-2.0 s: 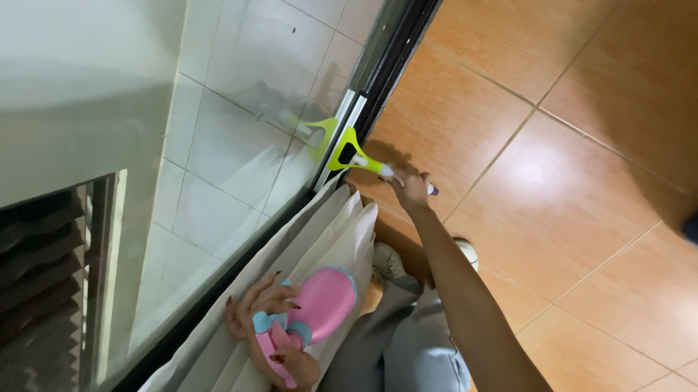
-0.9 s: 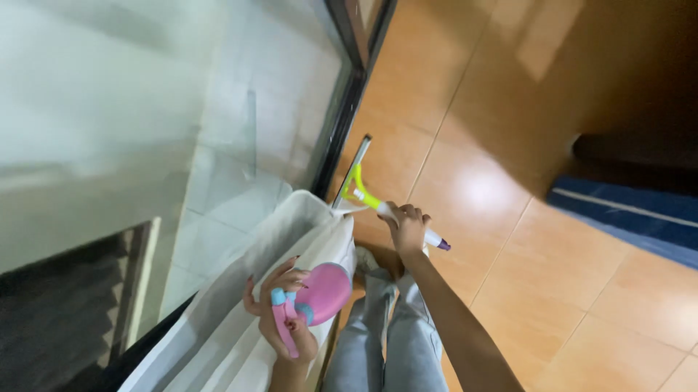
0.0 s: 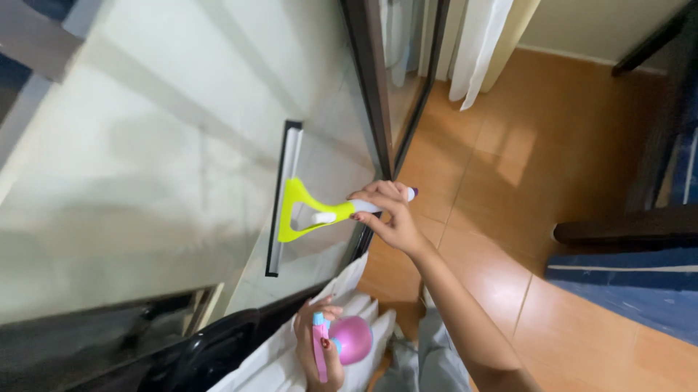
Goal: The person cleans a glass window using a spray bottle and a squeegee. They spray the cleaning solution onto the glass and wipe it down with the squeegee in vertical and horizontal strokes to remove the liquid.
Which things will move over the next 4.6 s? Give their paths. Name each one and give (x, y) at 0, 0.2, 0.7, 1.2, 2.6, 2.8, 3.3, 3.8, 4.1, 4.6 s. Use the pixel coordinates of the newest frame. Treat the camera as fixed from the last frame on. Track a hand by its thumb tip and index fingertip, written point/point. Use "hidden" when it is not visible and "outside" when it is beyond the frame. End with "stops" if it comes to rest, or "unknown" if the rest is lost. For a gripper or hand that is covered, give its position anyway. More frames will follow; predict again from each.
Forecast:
lime green and white squeegee: (329, 212) (315, 212) (352, 165) (361, 181) (371, 229) (372, 235) (372, 251) (346, 283) (319, 291) (309, 263)
pink spray bottle: (341, 341) (332, 330) (328, 315) (331, 305) (330, 320) (326, 339) (335, 329) (313, 351) (310, 362) (306, 366)
left hand: (328, 339)/(330, 315) (319, 332)/(321, 309) (309, 318)/(316, 301) (311, 311)/(318, 299) (306, 325)/(313, 324) (303, 341)/(306, 342) (316, 334)/(324, 327) (298, 349)/(302, 332) (291, 364)/(297, 345) (287, 370)/(296, 352)
right hand: (355, 216)/(353, 200) (339, 218)/(339, 199) (367, 174)/(367, 165) (376, 190)/(374, 184) (384, 236)/(385, 233) (381, 242)/(386, 242) (380, 260)/(388, 258) (357, 289)/(364, 270) (333, 302)/(337, 276) (326, 273)/(330, 251)

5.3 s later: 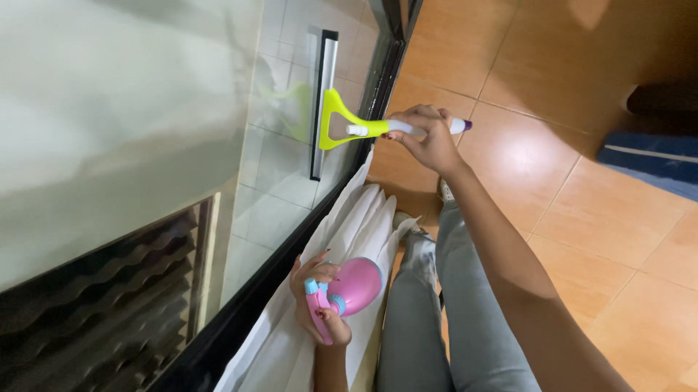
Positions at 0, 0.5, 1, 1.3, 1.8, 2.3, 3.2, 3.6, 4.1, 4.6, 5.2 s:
lime green and white squeegee: (369, 128) (377, 135) (388, 138) (392, 133) (397, 143) (399, 134) (418, 201) (515, 290) outside outside outside
pink spray bottle: (347, 291) (353, 258) (353, 240) (352, 239) (356, 233) (334, 265) outside outside outside outside outside
left hand: (323, 307)/(331, 279) (329, 274)/(340, 254) (327, 255)/(339, 242) (328, 249)/(338, 242) (337, 240)/(344, 227) (314, 265)/(318, 236) outside outside outside outside outside
right hand: (388, 138)/(389, 123) (393, 143)/(394, 134) (402, 146)/(403, 141) (400, 141)/(407, 139) (404, 149)/(413, 145) (411, 153)/(419, 142) (449, 219)/(403, 241) (533, 300)/(483, 320) outside/(592, 388) outside outside

